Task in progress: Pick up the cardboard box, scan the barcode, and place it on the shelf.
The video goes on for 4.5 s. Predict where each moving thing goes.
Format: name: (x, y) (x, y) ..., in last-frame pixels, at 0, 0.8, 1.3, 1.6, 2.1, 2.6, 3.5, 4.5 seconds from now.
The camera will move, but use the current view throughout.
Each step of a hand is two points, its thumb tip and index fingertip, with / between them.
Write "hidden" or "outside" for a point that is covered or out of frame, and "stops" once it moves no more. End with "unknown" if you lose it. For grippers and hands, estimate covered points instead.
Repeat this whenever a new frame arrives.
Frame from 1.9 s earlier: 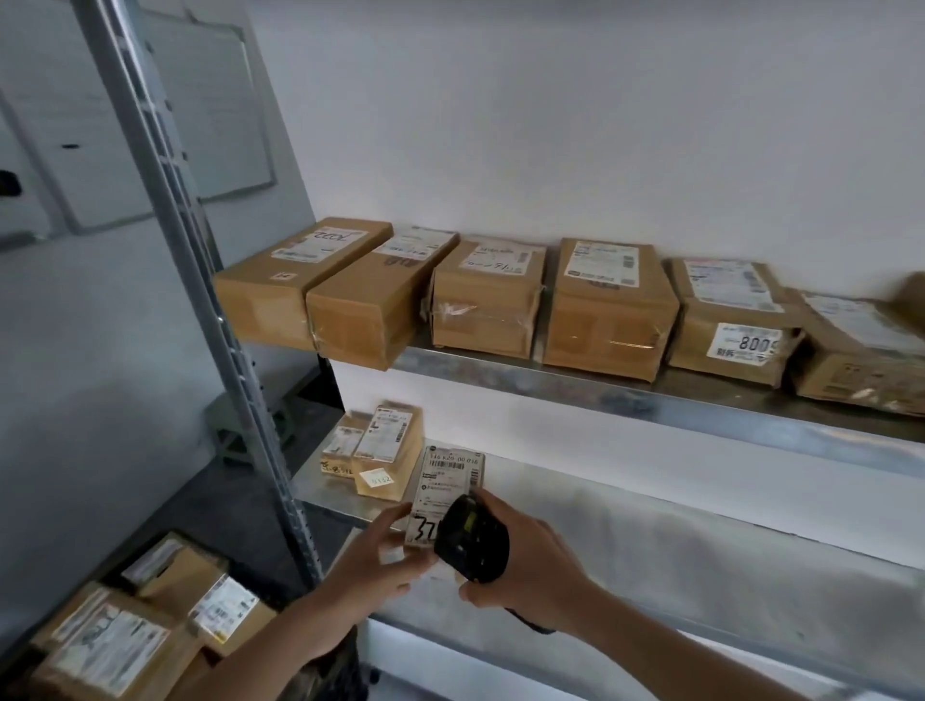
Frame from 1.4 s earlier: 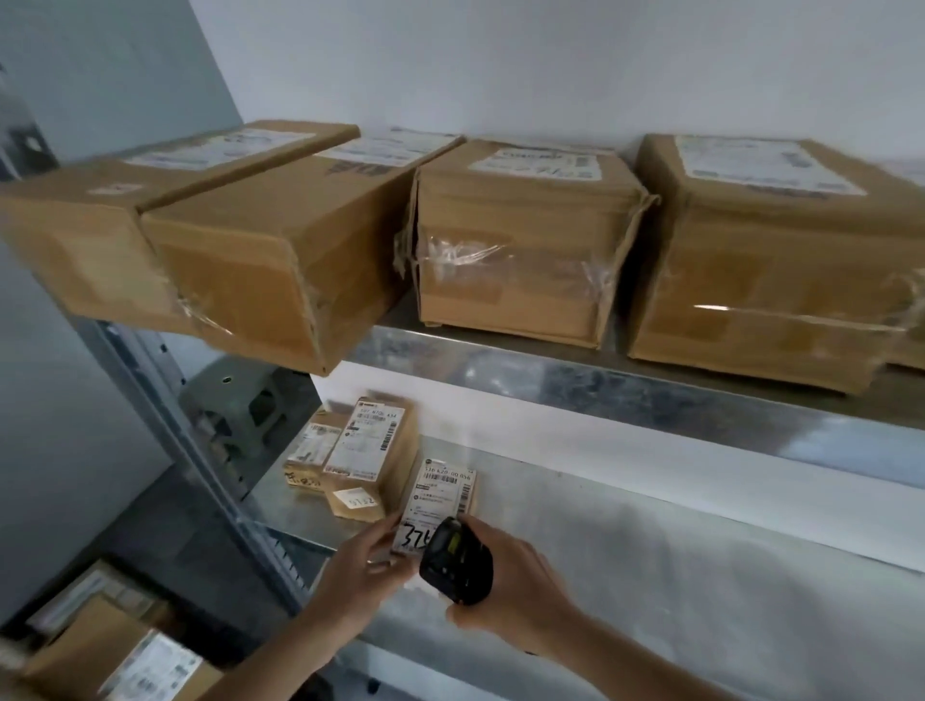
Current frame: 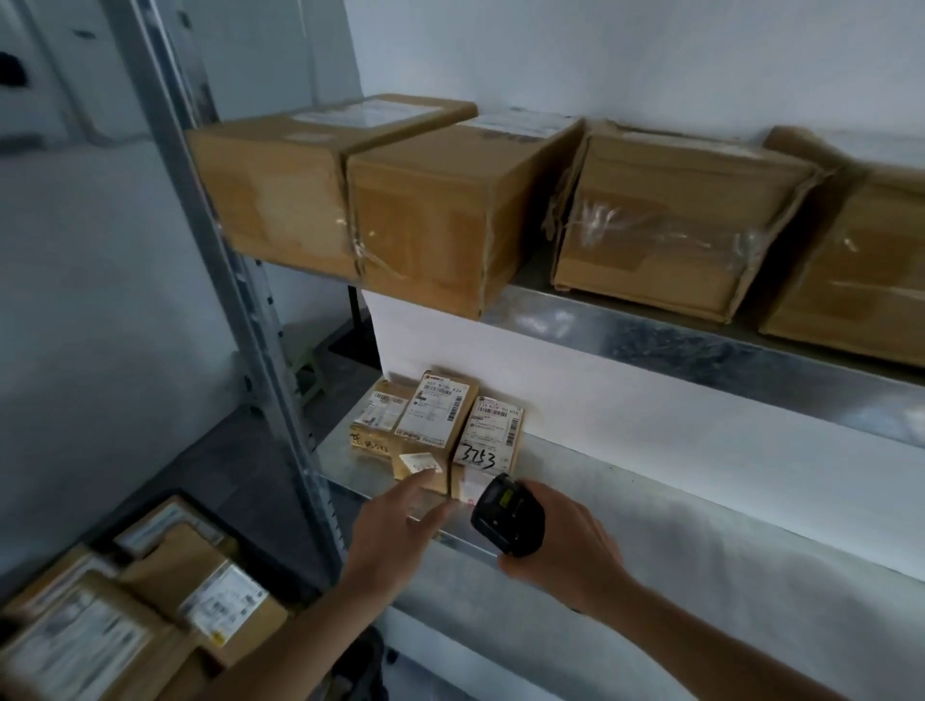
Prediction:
black handheld barcode scanner: (509, 517) outside (112, 657) (114, 647) (135, 646) outside outside hidden
cardboard box marked 7786: (84, 650) (84, 650) (67, 670) (74, 663) (73, 679) outside outside hidden
left hand: (453, 499)/(446, 472) outside outside/(20, 696) (11, 680)/outside outside outside outside unknown
right hand: (501, 564)/(503, 491) outside outside/(108, 670) outside/(106, 658) outside/(125, 664) outside outside unknown

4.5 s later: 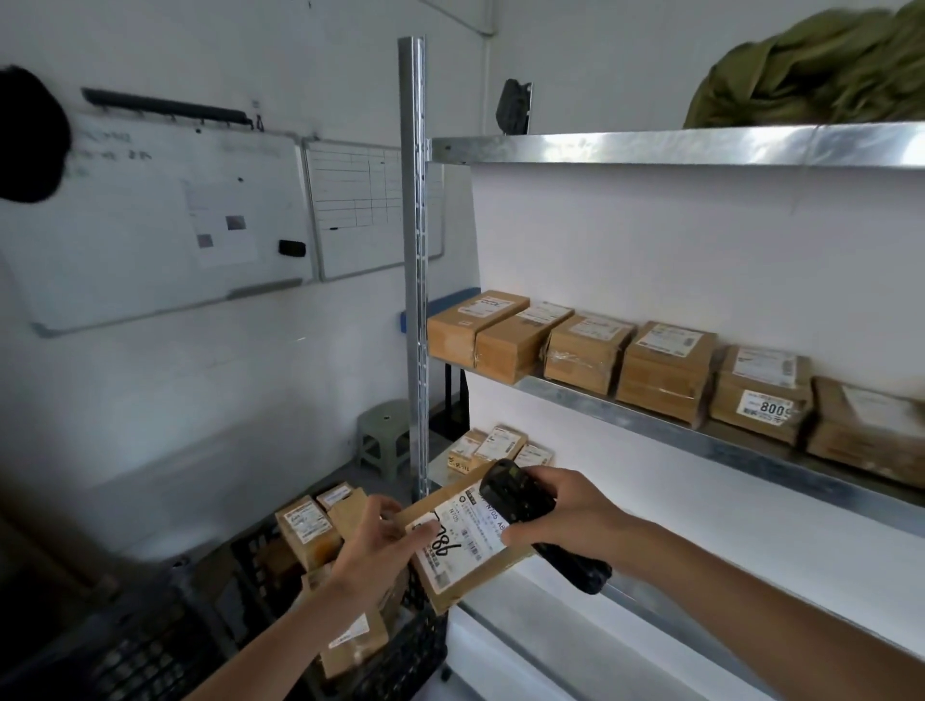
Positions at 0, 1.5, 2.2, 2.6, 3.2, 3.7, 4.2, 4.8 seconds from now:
black handheld barcode scanner: (520, 499) (492, 500) (514, 504) (526, 525) (527, 524) (561, 522) (637, 530) (605, 518)
cardboard box marked 7786: (462, 538) (446, 503) (460, 510) (456, 502) (462, 496) (495, 495) (578, 516) (574, 515)
left hand: (435, 527)/(409, 522) (416, 538)/(401, 492) (430, 528)/(415, 476) (429, 521)/(410, 466) (434, 514)/(418, 459) (474, 510)/(459, 459) (574, 522)/(562, 505) (565, 523)/(559, 500)
right hand: (505, 543)/(499, 491) (466, 546)/(477, 469) (492, 552)/(495, 494) (498, 571)/(525, 521) (506, 569)/(529, 518) (538, 564)/(558, 514) (627, 571)/(615, 514) (595, 544)/(595, 507)

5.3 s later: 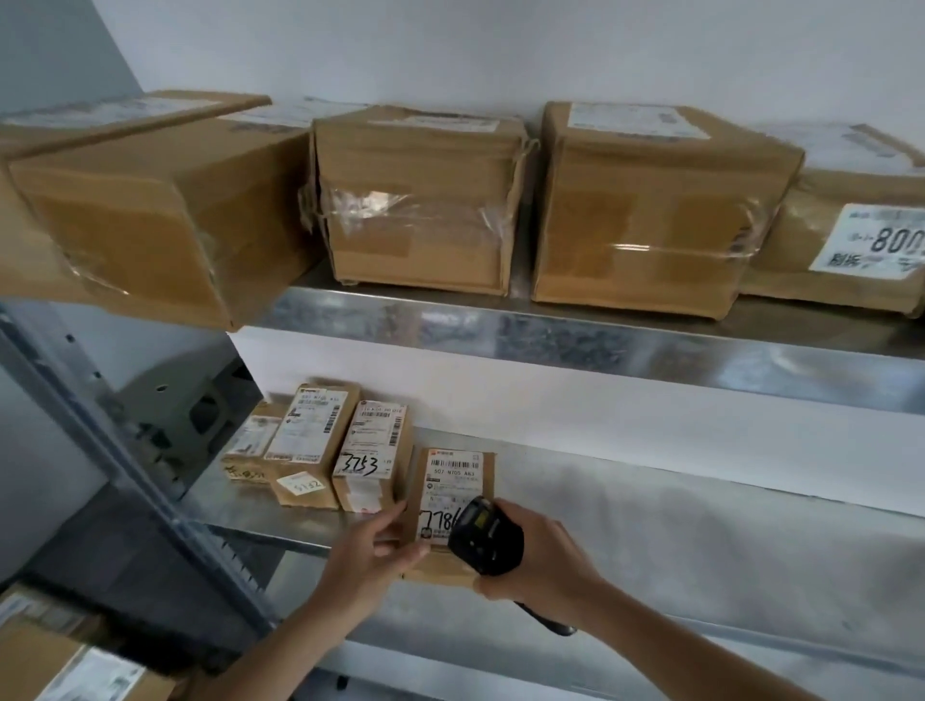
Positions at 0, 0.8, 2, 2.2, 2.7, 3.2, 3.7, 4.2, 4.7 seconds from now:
black handheld barcode scanner: (487, 538) (481, 484) outside outside outside outside outside hidden hidden
cardboard box marked 7786: (449, 510) (448, 468) stops
left hand: (436, 551)/(410, 500) (434, 485)/(409, 455) outside outside outside outside outside unknown
right hand: (477, 588)/(473, 515) (467, 527)/(472, 461) outside outside outside outside outside unknown

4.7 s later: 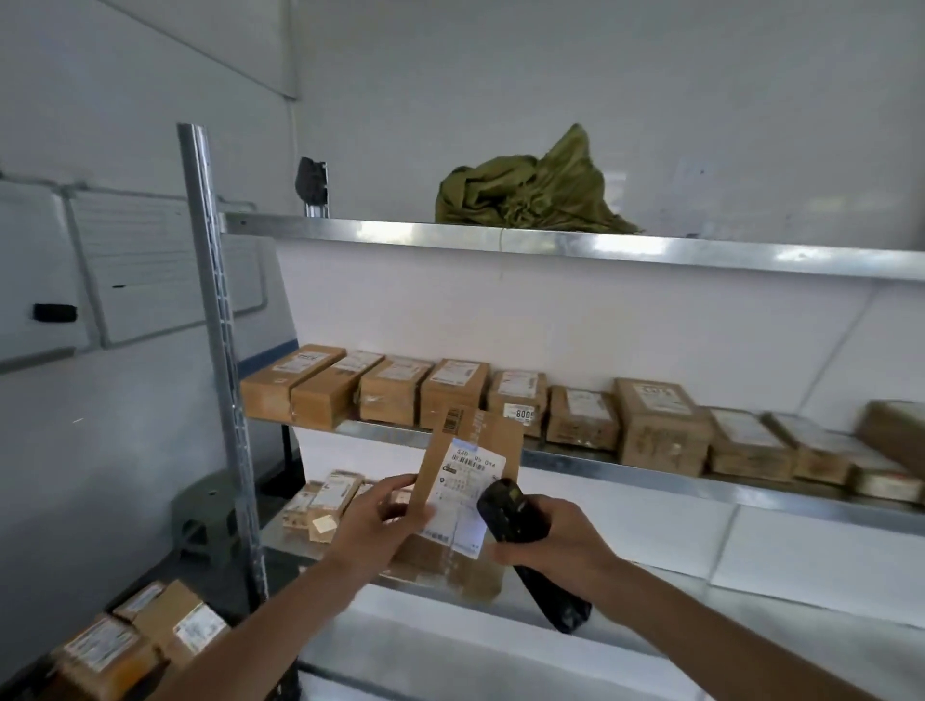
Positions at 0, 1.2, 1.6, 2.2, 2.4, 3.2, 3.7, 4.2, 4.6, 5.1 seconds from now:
black handheld barcode scanner: (515, 517) (658, 565) (586, 558) (490, 595) (482, 577) (464, 561) (466, 554) (391, 550) (275, 608) (216, 612)
wide taped cardboard box with white label: (462, 500) (518, 508) (505, 525) (459, 573) (457, 553) (446, 542) (445, 537) (439, 529) stops
left hand: (435, 503)/(426, 480) (486, 492)/(480, 466) (476, 507)/(471, 486) (431, 628)/(438, 558) (435, 595)/(433, 544) (435, 574)/(427, 542) (426, 567)/(421, 542) (337, 567)/(332, 557) (205, 636)/(196, 632) (161, 653)/(148, 653)
right hand: (497, 563)/(502, 532) (666, 615)/(670, 548) (573, 609)/(586, 557) (470, 636)/(481, 576) (463, 610)/(475, 562) (451, 579)/(460, 553) (456, 573)/(462, 546) (381, 575)/(385, 544) (267, 636)/(276, 613) (206, 641)/(215, 618)

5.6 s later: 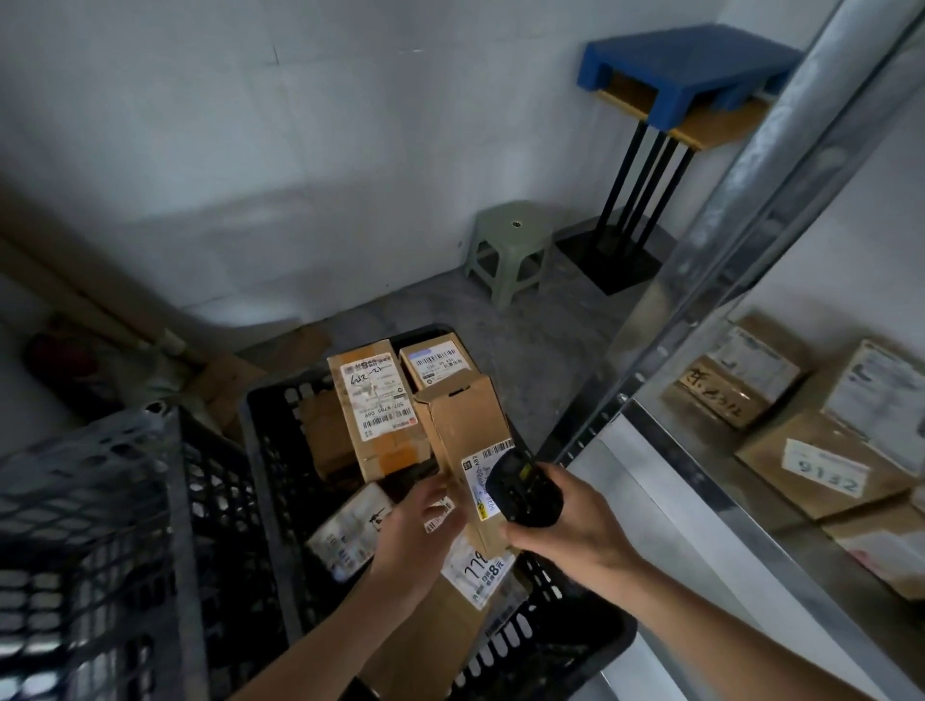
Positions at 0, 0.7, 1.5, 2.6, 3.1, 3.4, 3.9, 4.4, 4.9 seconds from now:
black handheld barcode scanner: (525, 490) (552, 533) outside hidden hidden hidden hidden hidden outside
narrow cardboard box with yellow-marked label: (474, 455) (498, 478) outside hidden hidden hidden hidden hidden outside
left hand: (466, 506)/(459, 477) (472, 524)/(462, 502) outside unknown
right hand: (504, 542)/(511, 493) (517, 588)/(529, 528) unknown

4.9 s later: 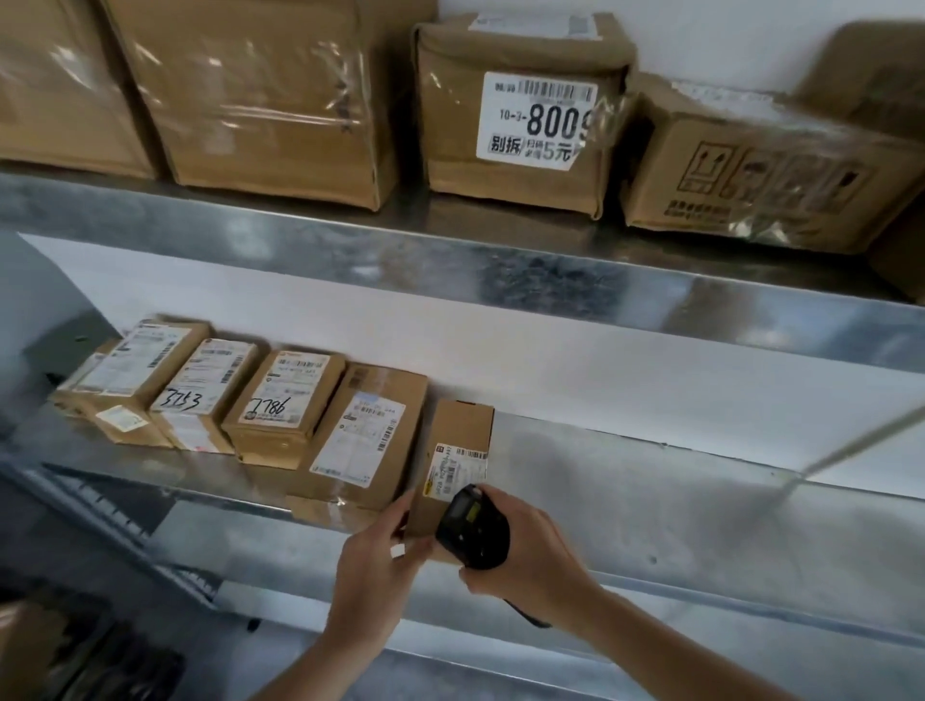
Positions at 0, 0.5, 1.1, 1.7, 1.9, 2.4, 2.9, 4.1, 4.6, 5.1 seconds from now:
black handheld barcode scanner: (474, 529) (476, 514) (305, 475) outside outside outside outside outside outside outside
narrow cardboard box with yellow-marked label: (452, 473) (454, 455) (415, 423) hidden hidden hidden hidden hidden hidden hidden
left hand: (446, 538)/(431, 489) (433, 520)/(407, 483) (203, 507)/(201, 465) outside outside outside outside outside outside outside
right hand: (460, 577)/(462, 501) (467, 562)/(466, 482) (291, 541)/(314, 460) outside outside outside outside outside outside outside

